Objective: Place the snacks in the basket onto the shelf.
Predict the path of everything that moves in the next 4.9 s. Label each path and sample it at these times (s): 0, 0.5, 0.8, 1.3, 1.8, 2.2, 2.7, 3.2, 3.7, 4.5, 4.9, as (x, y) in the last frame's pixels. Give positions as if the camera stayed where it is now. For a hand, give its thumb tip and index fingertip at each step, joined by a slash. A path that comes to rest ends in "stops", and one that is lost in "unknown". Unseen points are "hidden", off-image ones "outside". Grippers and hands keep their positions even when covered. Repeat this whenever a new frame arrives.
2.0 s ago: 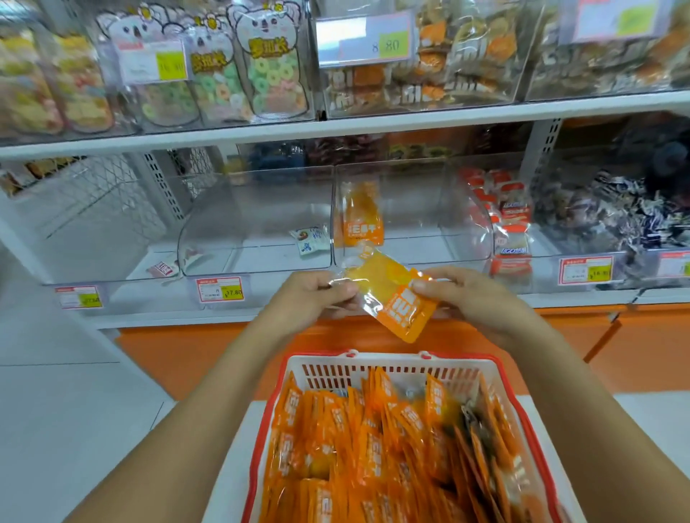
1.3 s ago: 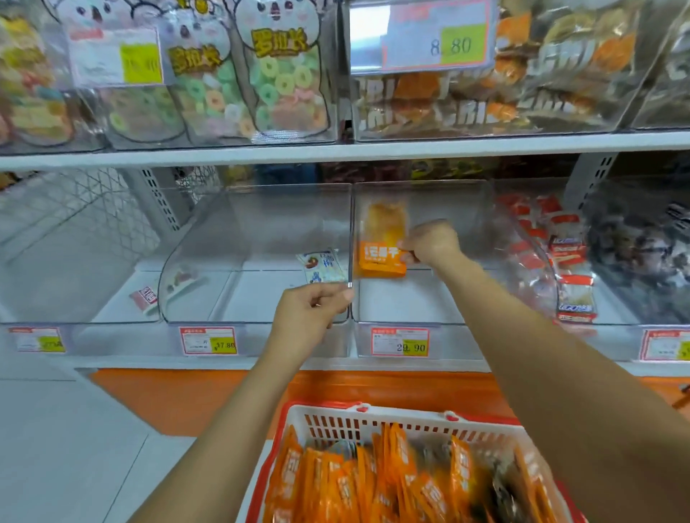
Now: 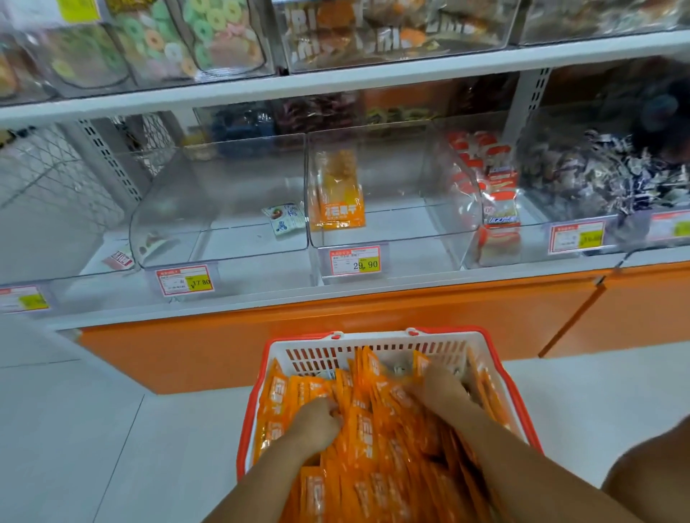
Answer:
orange dried mango packet: hidden (367, 369) (372, 352) (384, 215) (341, 207) (340, 198) (340, 210) (340, 210) (340, 210) (340, 210) hidden
orange dried mango packet: hidden hidden hidden hidden hidden hidden hidden hidden (394, 376) (366, 169) (341, 210)
left hand: (342, 410)/(346, 414) (344, 358)/(347, 384) (385, 355)/(389, 353) (334, 218)/(317, 212) (310, 238)/(308, 216) (313, 243)/(307, 214) (332, 315)/(333, 295) (336, 434)/(337, 403) (349, 406)/(338, 389) (299, 224)/(291, 215) (312, 219)/(312, 215)
right hand: (406, 381)/(430, 368) (388, 361)/(393, 366) (398, 357)/(401, 355) (394, 228)/(409, 244) (353, 205)/(362, 212) (353, 200)/(366, 205) (346, 209)/(368, 220) (402, 373)/(407, 367) (392, 357)/(397, 349) (366, 161)/(372, 157) (336, 205)/(353, 202)

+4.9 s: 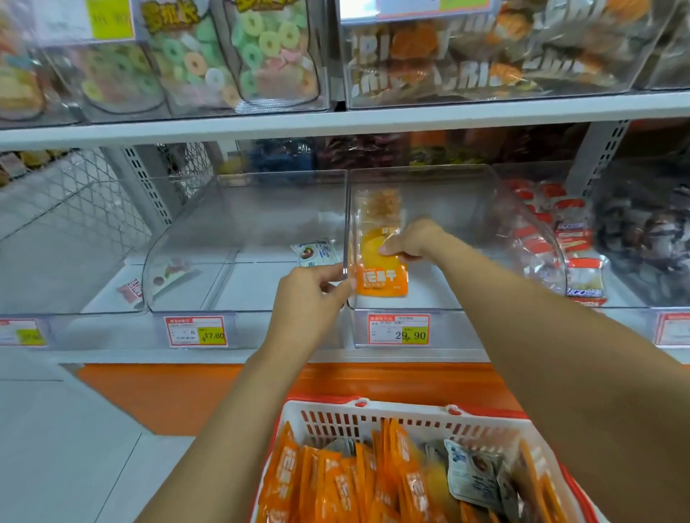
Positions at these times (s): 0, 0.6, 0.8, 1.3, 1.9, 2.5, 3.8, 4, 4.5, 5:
orange dried mango packet: (381, 259) (389, 273) (389, 273) (389, 273) (389, 273) (389, 273) hidden hidden hidden hidden
orange dried mango packet: hidden hidden hidden hidden hidden outside (385, 272) (385, 270) (385, 264) (384, 283)
left hand: (351, 273)/(351, 266) (351, 326)/(359, 339) (394, 439)/(390, 458) outside/(373, 484) (374, 513)/outside (374, 499)/outside (343, 306)/(347, 262) (345, 304)/(348, 260) (342, 303)/(343, 255) (352, 377)/(361, 359)
right hand: (375, 251)/(395, 250) (401, 262)/(433, 278) (414, 375)/(448, 397) (384, 516)/(430, 475) outside/(420, 502) (395, 520)/outside (388, 281)/(401, 276) (379, 289)/(399, 279) (378, 277)/(402, 262) (397, 260)/(423, 289)

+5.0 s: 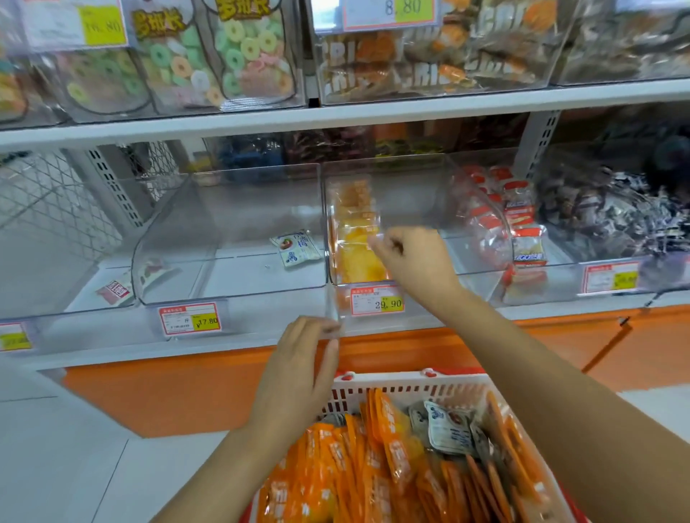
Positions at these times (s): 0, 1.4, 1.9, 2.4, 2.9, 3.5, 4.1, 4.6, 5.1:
orange dried mango packet: hidden (374, 356) (387, 206) (362, 273) (367, 269) (367, 269) (367, 269) hidden hidden
orange dried mango packet: hidden hidden hidden hidden hidden (378, 421) (355, 377) (369, 317) (367, 257)
left hand: (341, 339)/(347, 326) (367, 360)/(374, 387) (332, 307)/(332, 266) (321, 299)/(333, 266) (329, 437)/(341, 424) (299, 472)/(305, 449) (345, 382)/(355, 382) (357, 316)/(364, 329) (312, 302)/(301, 265)
right hand: (371, 238)/(396, 261) (400, 308)/(401, 309) (394, 198)/(401, 206) (369, 260)/(392, 261) (388, 358)/(402, 376) (385, 449)/(383, 415) (389, 378)/(351, 358) (376, 317)/(384, 326) (380, 264)/(391, 258)

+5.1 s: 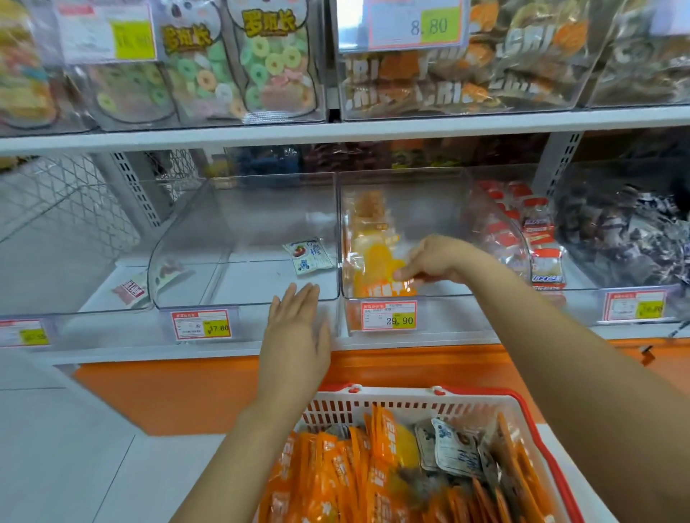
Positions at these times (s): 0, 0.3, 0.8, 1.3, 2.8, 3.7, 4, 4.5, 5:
orange dried mango packet: (381, 270) (375, 289) (377, 282) (377, 282) hidden hidden hidden hidden hidden
orange dried mango packet: hidden hidden hidden (377, 434) (384, 251) (376, 277) (376, 277) (376, 277) hidden
orange dried mango packet: hidden hidden hidden hidden hidden hidden (376, 439) (351, 451) (390, 357)
left hand: (323, 315)/(314, 277) (325, 325)/(316, 280) (318, 457)/(323, 448) (302, 509)/(304, 479) (332, 329)/(326, 285) (296, 479)/(300, 453) (300, 505)/(301, 461) (330, 424)/(345, 453) (363, 365)/(367, 369)
right hand: (393, 278)/(404, 273) (388, 292)/(414, 289) (378, 389)/(390, 411) (351, 466)/(386, 427) (395, 248)/(397, 244) (364, 432)/(374, 434) (344, 457)/(382, 430) (354, 457)/(331, 436) (399, 333)/(395, 341)

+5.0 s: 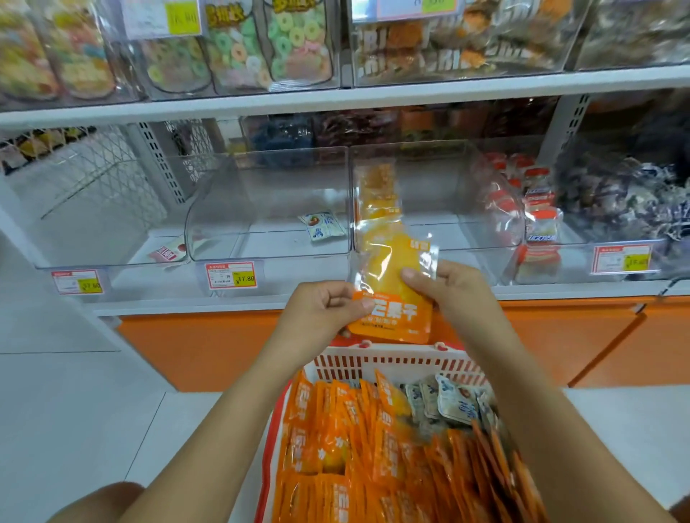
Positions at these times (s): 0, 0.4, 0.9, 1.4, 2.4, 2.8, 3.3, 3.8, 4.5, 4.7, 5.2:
orange dried mango packet: (395, 289) (386, 217) (381, 245) (385, 244) (385, 244) hidden hidden hidden hidden hidden hidden
orange dried mango packet: hidden hidden hidden hidden (359, 368) (382, 297) (383, 240) stops
left hand: (372, 298)/(375, 302) (355, 283)/(337, 235) (351, 285)/(340, 238) (317, 396)/(320, 384) (360, 362)/(370, 361) (369, 287)/(379, 285) (356, 291)/(337, 242) (352, 301)/(336, 256) (308, 444)/(300, 443) (310, 445)/(299, 448) (329, 451)/(314, 462)
right hand: (402, 269)/(399, 276) (396, 213)/(400, 216) (390, 240)/(419, 237) (364, 378)/(376, 366) (375, 369)/(366, 360) (392, 289)/(393, 294) (394, 240)/(399, 240) (396, 236)/(421, 230) (348, 460)/(384, 445) (353, 454)/(380, 457) (367, 461)/(371, 490)

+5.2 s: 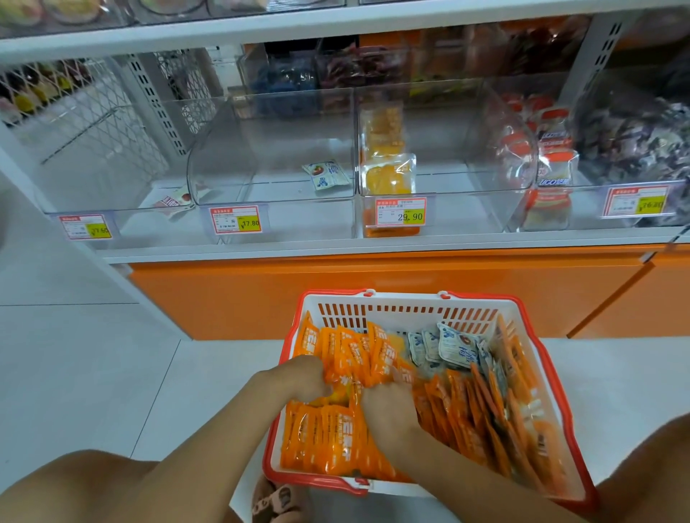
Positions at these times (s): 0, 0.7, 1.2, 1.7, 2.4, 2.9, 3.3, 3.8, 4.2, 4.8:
orange dried mango packet: hidden (344, 383) (346, 289) (397, 116) (389, 192) (390, 168) (389, 168) (380, 143) (388, 163) (388, 167)
left hand: (335, 386)/(320, 394) (342, 361)/(335, 392) (355, 294)/(357, 307) (351, 211)/(333, 178) (354, 221)/(330, 173) (360, 218)/(335, 171) (354, 224)/(335, 170) (389, 169)/(398, 161) (400, 198)/(399, 205) (407, 191)/(400, 208)
right hand: (369, 394)/(373, 418) (342, 375)/(350, 389) (348, 286)/(362, 278) (406, 118)/(413, 113) (390, 211)/(404, 212) (378, 194)/(400, 161) (382, 203)/(385, 171) (415, 175)/(417, 130) (388, 116)/(377, 110) (386, 122)/(387, 153)

